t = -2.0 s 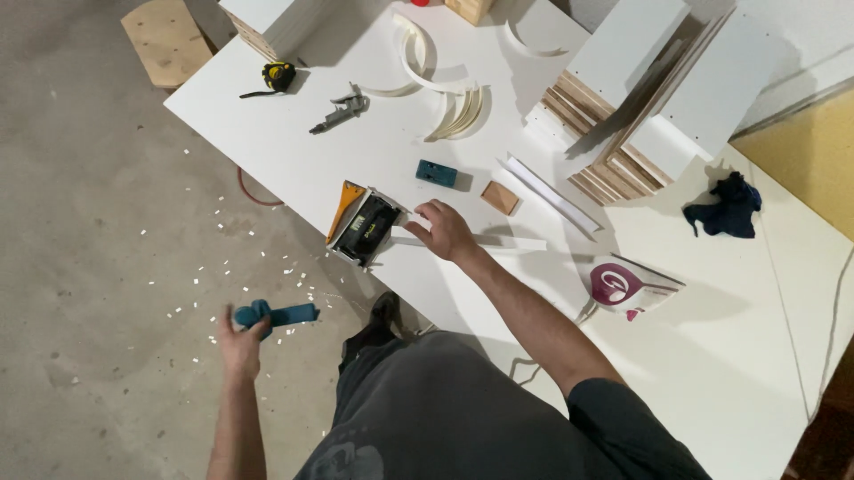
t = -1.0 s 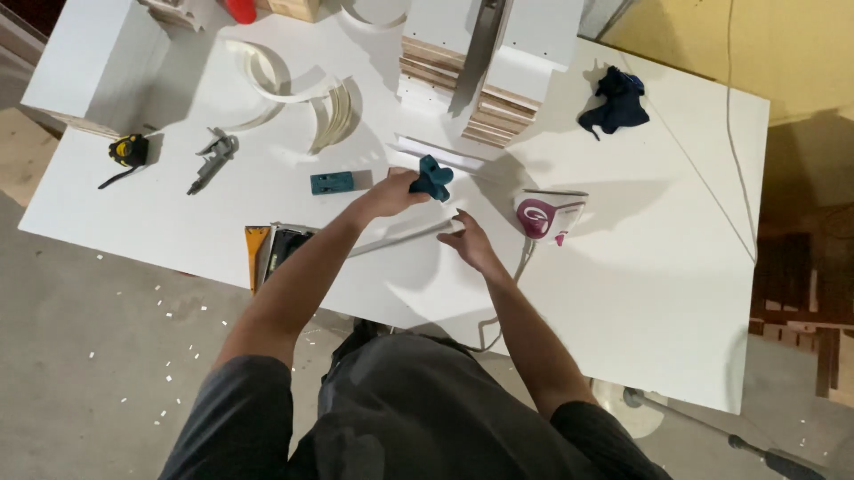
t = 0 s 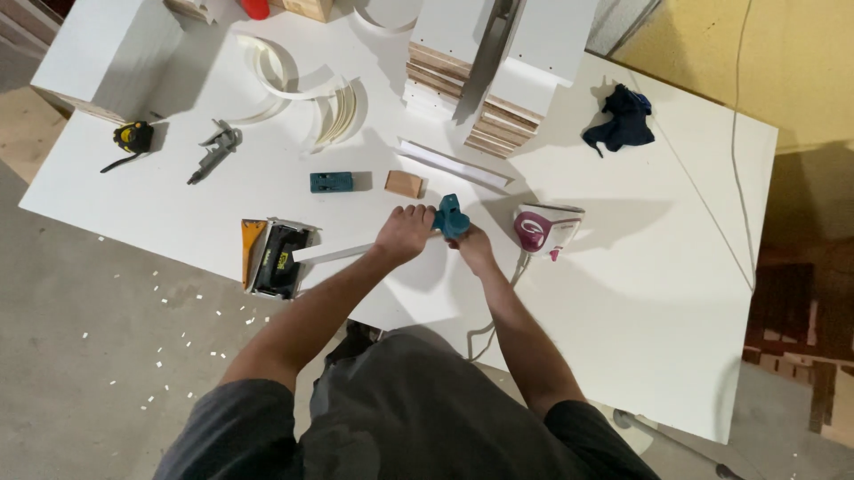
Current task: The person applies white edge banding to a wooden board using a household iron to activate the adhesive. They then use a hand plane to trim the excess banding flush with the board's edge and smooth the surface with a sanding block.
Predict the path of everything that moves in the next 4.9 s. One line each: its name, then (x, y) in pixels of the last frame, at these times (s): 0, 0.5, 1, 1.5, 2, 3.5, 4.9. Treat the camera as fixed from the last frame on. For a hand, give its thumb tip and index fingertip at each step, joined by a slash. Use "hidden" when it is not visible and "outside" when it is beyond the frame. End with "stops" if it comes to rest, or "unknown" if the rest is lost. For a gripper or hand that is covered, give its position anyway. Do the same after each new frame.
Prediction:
teal end cutter with knob: (450, 217) (448, 218) (486, 210) (314, 346) (149, 235) (163, 206) (163, 206)
white board with drilled holes: (363, 249) (362, 250) (369, 247) (374, 248) (374, 248) (388, 320) (369, 317)
teal block edge trimmer: (331, 181) (331, 181) (331, 181) (331, 181) (331, 181) (331, 181) (290, 328)
left hand: (431, 230)/(430, 210) (431, 231)/(430, 209) (425, 243)/(408, 196) (321, 373)/(303, 359) (168, 252)/(146, 255) (365, 330)/(398, 312) (365, 323)/(394, 309)
right hand: (453, 223)/(451, 232) (451, 212)/(448, 222) (508, 212)/(487, 209) (315, 335)/(315, 325) (374, 229)/(388, 256) (388, 338)/(398, 368) (296, 330)/(315, 334)

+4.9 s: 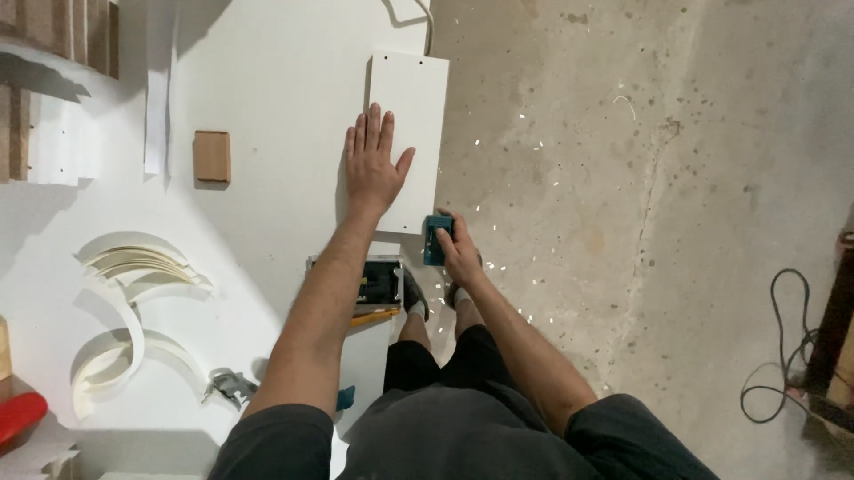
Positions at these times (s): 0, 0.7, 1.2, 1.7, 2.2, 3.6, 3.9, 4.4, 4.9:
white board with drilled holes: (406, 144) (404, 138) (402, 134) (403, 141) (398, 146) (388, 138) (385, 152) (398, 159) (395, 153)
teal block edge trimmer: (438, 240) (441, 184) (459, 38) (508, 155) (501, 226) (493, 271) (474, 258) (451, 232) (433, 249)
left hand: (415, 149)/(390, 114) (415, 150)/(391, 113) (416, 148)/(393, 108) (414, 150)/(393, 118) (454, 184)/(402, 133) (395, 137)/(402, 146) (411, 152)/(413, 156) (416, 139)/(388, 92) (412, 140)/(374, 101)
right hand: (439, 231)/(439, 210) (440, 169)/(445, 152) (460, 21)/(464, 15) (510, 134)/(508, 141) (524, 198)/(506, 214) (487, 243)/(489, 252) (467, 233)/(465, 240) (450, 207)/(438, 212) (432, 231)/(431, 222)

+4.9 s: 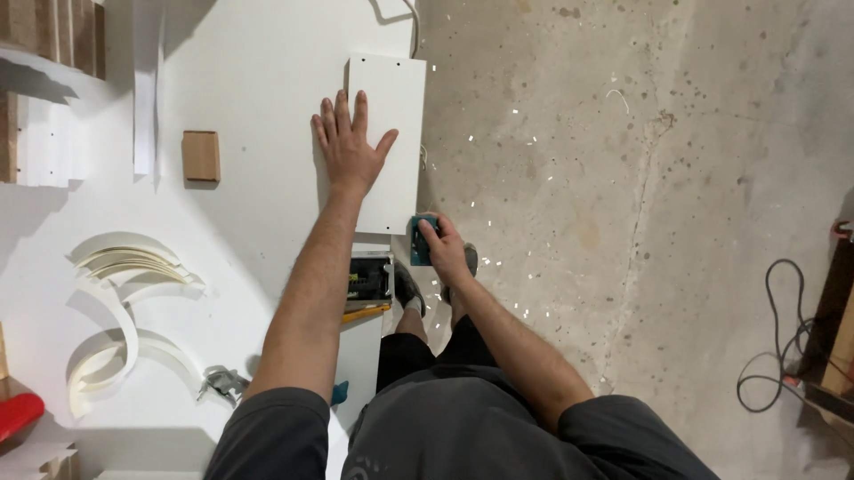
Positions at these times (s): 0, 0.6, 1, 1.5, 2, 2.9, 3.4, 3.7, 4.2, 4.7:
teal block edge trimmer: (423, 240) (422, 235) (430, 143) (487, 19) (446, 204) (256, 263) stops
black hand sanding block: (366, 277) (366, 277) (366, 277) (366, 277) (366, 277) (366, 277) (366, 277) (366, 277) (361, 276) (439, 243)
right hand: (421, 223)/(421, 214) (420, 214)/(422, 213) (426, 119)/(429, 131) outside/(505, 8) (441, 216)/(434, 191) (356, 322)/(354, 319) (422, 188)/(432, 168) (464, 186)/(487, 169) (327, 296)/(341, 288) (445, 239)/(449, 236)

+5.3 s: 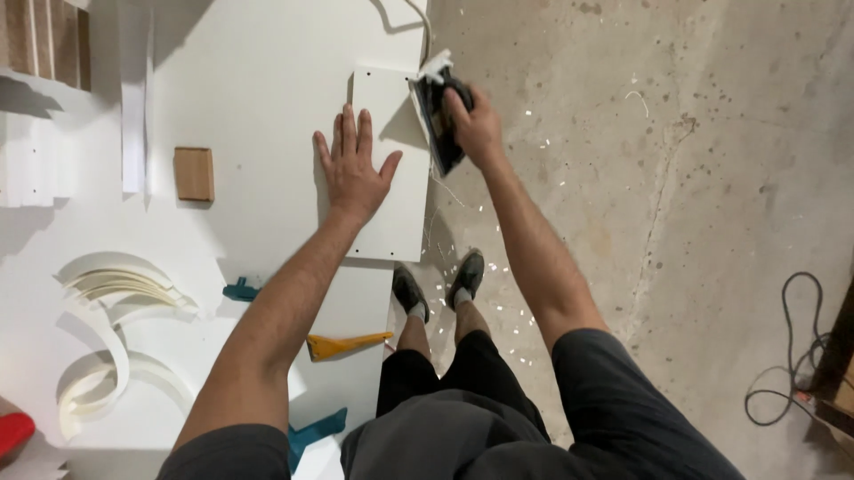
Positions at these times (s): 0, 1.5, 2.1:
black hand sanding block: (440, 115) (437, 96) (425, 191)
right hand: (448, 91)/(454, 91) (429, 76)/(442, 72) (427, 165)/(436, 160)

